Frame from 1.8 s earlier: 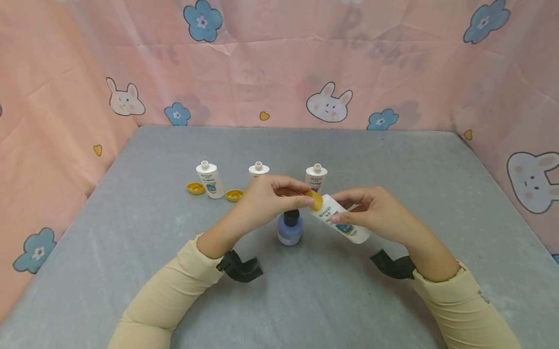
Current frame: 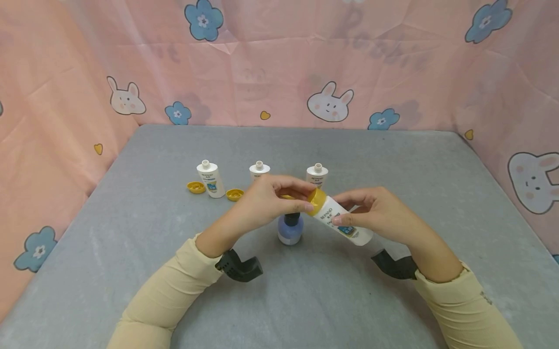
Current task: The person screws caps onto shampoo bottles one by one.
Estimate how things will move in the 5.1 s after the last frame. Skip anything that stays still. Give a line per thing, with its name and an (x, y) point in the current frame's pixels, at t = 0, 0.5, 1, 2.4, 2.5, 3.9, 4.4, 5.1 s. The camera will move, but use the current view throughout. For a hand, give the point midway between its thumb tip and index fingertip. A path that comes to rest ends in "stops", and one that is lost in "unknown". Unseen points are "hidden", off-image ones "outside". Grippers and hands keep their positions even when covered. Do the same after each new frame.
left hand: (322, 200) (323, 200) (323, 201) (321, 204) (321, 204) (316, 190) (322, 201) (323, 203)

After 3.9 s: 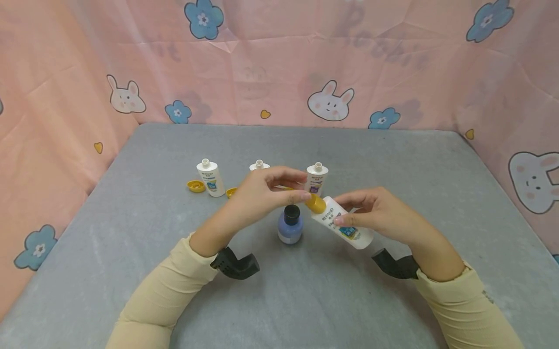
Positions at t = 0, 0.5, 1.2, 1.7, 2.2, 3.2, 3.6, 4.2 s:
left hand: (316, 189) (322, 200) (323, 202) (324, 203) (318, 192) (324, 199) stops

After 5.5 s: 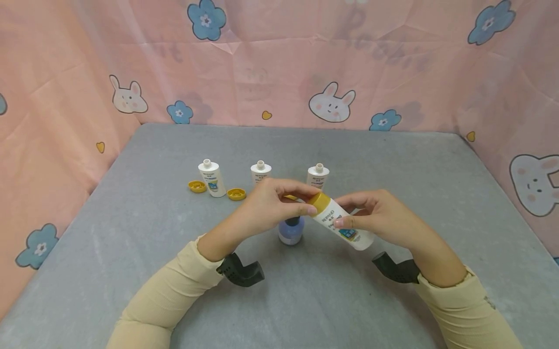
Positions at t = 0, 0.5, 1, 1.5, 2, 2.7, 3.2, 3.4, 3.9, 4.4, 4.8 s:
white shampoo bottle: (345, 225) (346, 226) (346, 227) (346, 228) (348, 230) (348, 237) (347, 235) (344, 223) stops

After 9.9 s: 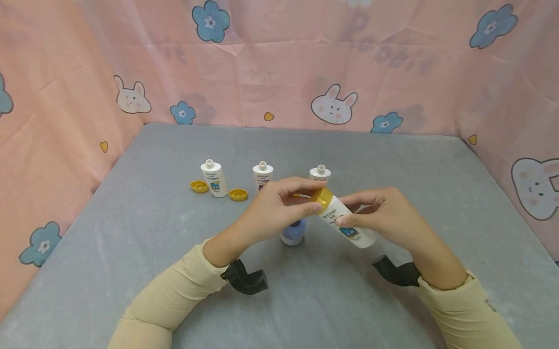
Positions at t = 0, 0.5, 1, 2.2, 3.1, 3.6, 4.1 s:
left hand: (331, 196) (331, 200) (331, 200) (332, 203) (333, 206) (332, 208) (332, 211)

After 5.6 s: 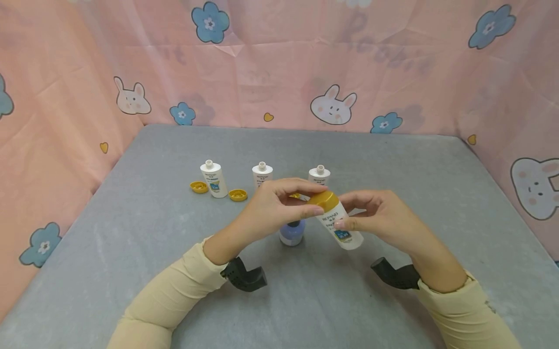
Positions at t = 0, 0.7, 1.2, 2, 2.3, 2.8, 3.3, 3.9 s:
white shampoo bottle: (341, 225) (346, 211) (355, 194) (370, 181) (369, 182) (369, 184) stops
gold bottle cap: (325, 201) (341, 186) (355, 169) (376, 158) (376, 160) (376, 162) (374, 165) (377, 168)
left hand: (331, 200) (327, 195) (325, 194) (323, 192) (321, 191) (321, 190) (321, 190) (318, 186)
right hand: (338, 215) (350, 198) (362, 183) (380, 172) (380, 173) (380, 174) (377, 177) (377, 179)

